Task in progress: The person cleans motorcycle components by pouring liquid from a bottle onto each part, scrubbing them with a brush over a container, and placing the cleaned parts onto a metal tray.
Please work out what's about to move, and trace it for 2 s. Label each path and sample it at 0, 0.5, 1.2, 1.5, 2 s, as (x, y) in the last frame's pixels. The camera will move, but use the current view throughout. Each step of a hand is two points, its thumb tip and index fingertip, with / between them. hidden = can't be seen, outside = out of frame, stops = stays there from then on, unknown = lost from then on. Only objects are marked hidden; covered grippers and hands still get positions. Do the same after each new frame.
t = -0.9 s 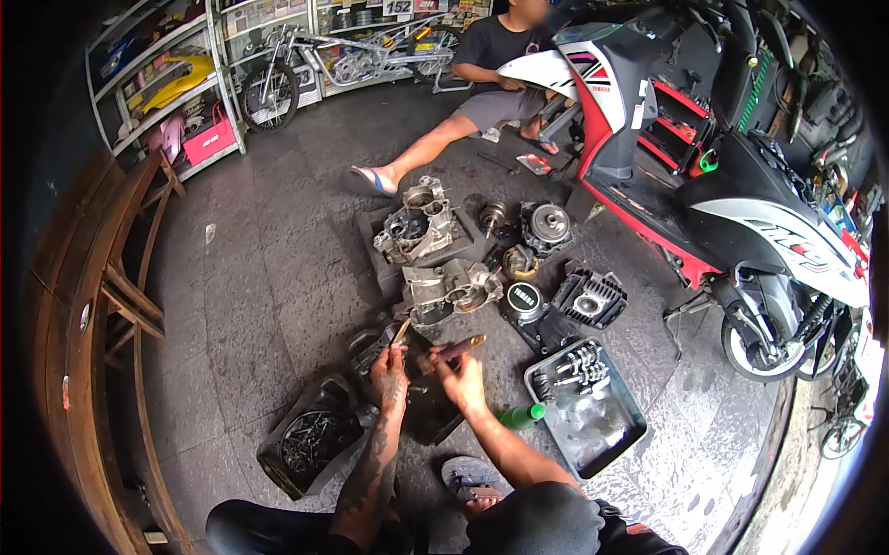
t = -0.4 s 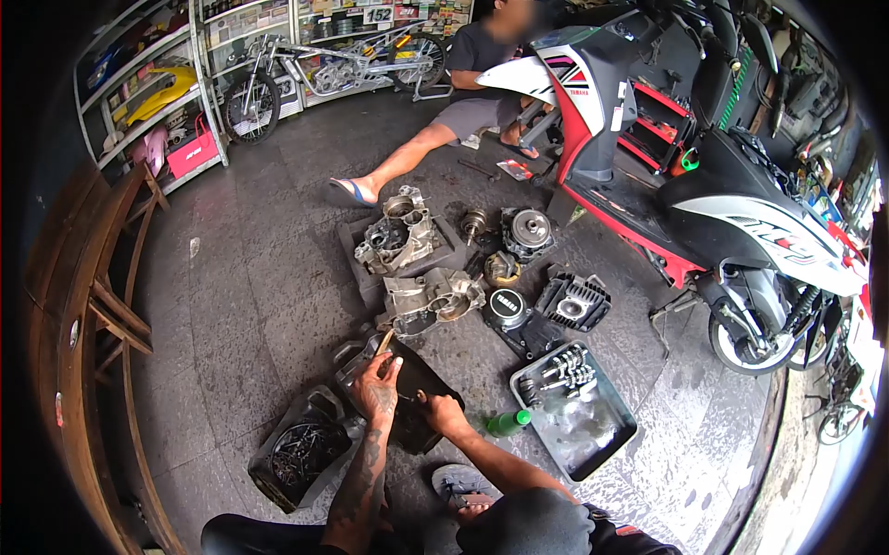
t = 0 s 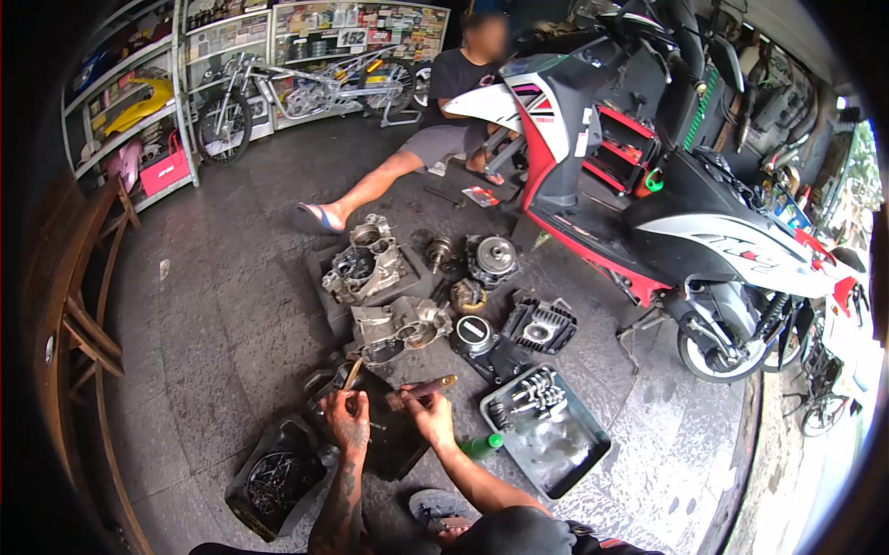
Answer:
wooden-handled cleaning brush: (422, 390) (416, 407) (406, 421) stops
left hand: (364, 394)/(356, 398) (374, 396)/(363, 402) (367, 409)/(354, 386) stops
right hand: (406, 394)/(406, 386) (403, 414)/(405, 406) (395, 425)/(401, 419) (397, 427)/(403, 422) (395, 433)/(404, 429)

